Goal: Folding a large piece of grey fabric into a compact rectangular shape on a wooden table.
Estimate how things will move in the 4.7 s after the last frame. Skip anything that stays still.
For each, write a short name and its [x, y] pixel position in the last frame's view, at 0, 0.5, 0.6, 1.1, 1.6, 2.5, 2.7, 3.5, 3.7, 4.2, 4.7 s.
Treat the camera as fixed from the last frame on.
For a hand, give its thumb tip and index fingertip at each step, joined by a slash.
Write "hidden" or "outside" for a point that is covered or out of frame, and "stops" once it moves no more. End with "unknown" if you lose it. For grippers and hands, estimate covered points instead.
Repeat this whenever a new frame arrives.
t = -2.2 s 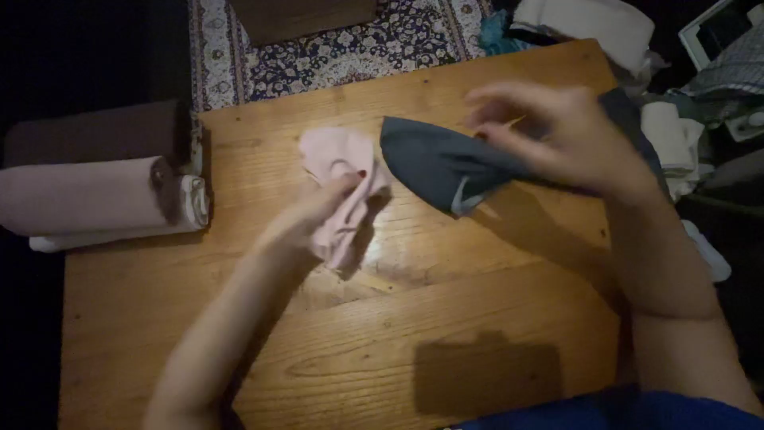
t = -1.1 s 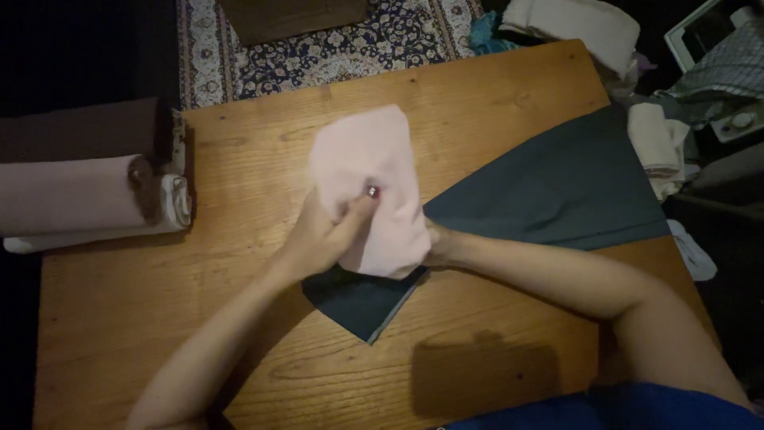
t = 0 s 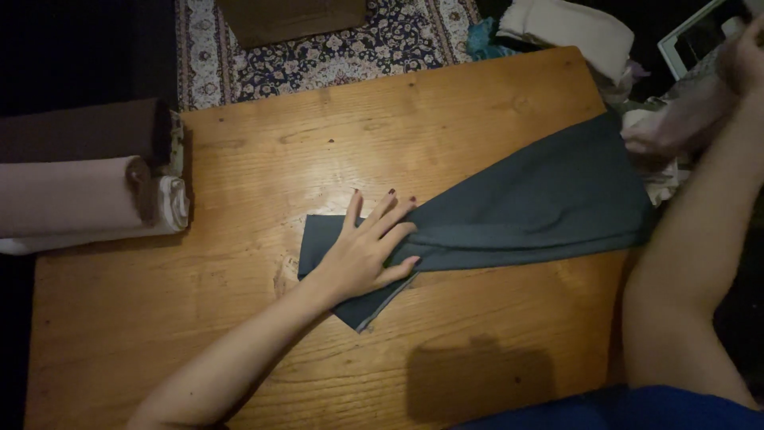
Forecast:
large dark grey fabric: [507, 217] [508, 213] [502, 210] [476, 194] [474, 192] [468, 191] [464, 190] [450, 203] [451, 213] [464, 239] [465, 234]
left hand: [413, 262]/[410, 228] [400, 260]/[403, 213] [389, 253]/[391, 208] [349, 231]/[341, 176] [303, 179]/[279, 151] [266, 185]/[261, 170] [252, 156]/[243, 140] [266, 305]/[277, 296] [259, 298]/[273, 298] [289, 276]/[303, 251] [287, 227]/[281, 213]

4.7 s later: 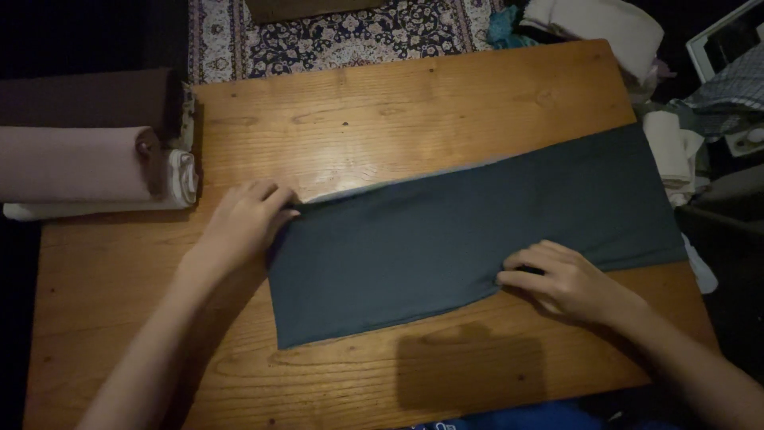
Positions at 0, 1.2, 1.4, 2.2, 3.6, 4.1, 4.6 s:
large dark grey fabric: [477, 233] [410, 264] [380, 265] [358, 264] [357, 260] [362, 257] [353, 262]
right hand: [521, 286]/[502, 277] [407, 364]/[381, 344] [441, 299]/[422, 272] [619, 171]/[635, 147] [654, 200]/[676, 191] [739, 167]/[729, 168] [715, 190]/[733, 175]

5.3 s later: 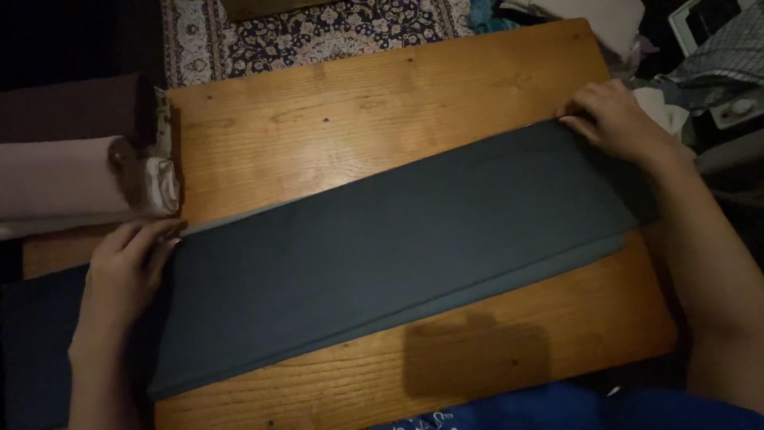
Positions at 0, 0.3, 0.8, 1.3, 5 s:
left hand: [172, 242]/[172, 222] [169, 244]/[160, 228] [177, 247]/[165, 232] stops

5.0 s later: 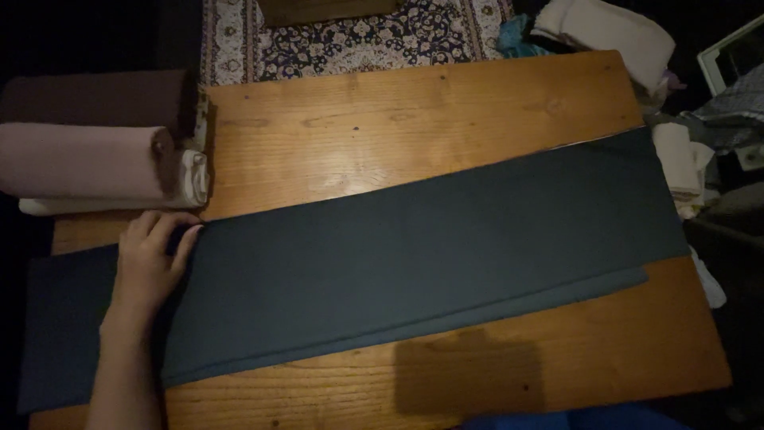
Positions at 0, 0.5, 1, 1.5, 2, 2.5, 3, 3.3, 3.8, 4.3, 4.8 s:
left hand: [197, 230]/[191, 220] [195, 228]/[190, 215] [198, 231]/[192, 215] [199, 230]/[193, 216] [198, 230]/[195, 218] [196, 233]/[193, 218] [197, 236]/[195, 220] [201, 237]/[192, 222] [196, 240]/[185, 227] [141, 254]/[124, 242] [72, 257]/[61, 244]

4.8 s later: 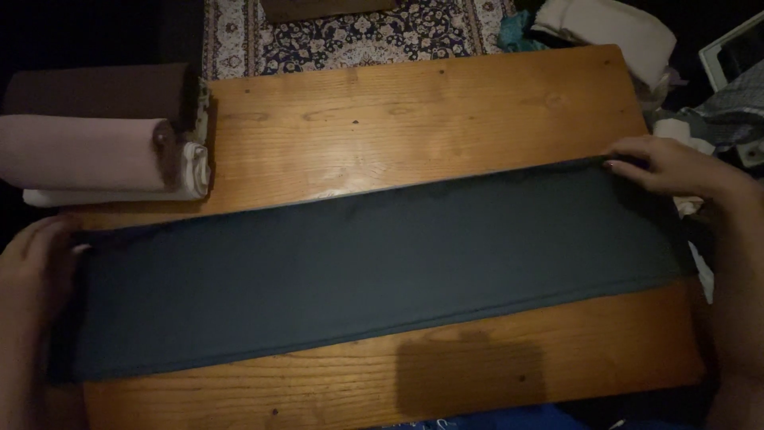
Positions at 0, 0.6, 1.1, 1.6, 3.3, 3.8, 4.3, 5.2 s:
large dark grey fabric: [372, 263] [373, 264] [375, 264] [372, 263] [349, 243] [325, 258] [325, 245] [309, 242]
left hand: [78, 245]/[68, 232] [63, 255]/[71, 239] unknown
right hand: [612, 171]/[604, 161] [618, 165]/[608, 158] [617, 167]/[610, 161] [611, 175]/[609, 160] [597, 260]/[574, 243] [552, 270]/[538, 256] [444, 260]/[435, 248] [435, 266]/[428, 252]

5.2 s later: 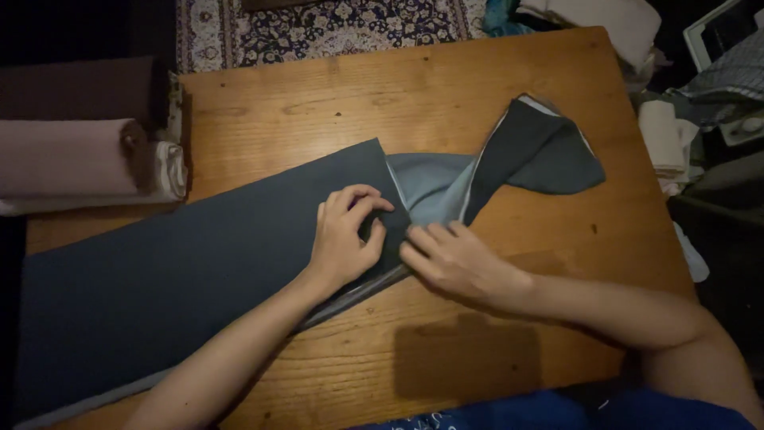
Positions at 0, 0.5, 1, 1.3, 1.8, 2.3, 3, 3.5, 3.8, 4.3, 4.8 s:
large dark grey fabric: [292, 245] [295, 243] [302, 241] [299, 242] [300, 242] [305, 241] [304, 238] [304, 242] [313, 234] stops
left hand: [376, 223]/[385, 209] [380, 227]/[388, 210] [384, 222]/[388, 208] [392, 229]/[388, 208] [389, 226]/[385, 208] [392, 228]/[390, 209] [389, 223]/[386, 204] [388, 233]/[390, 206] [404, 246]/[413, 229] [396, 257]/[418, 241] [396, 253]/[406, 252]
right hand: [422, 263]/[414, 250] [587, 193]/[583, 191] unknown

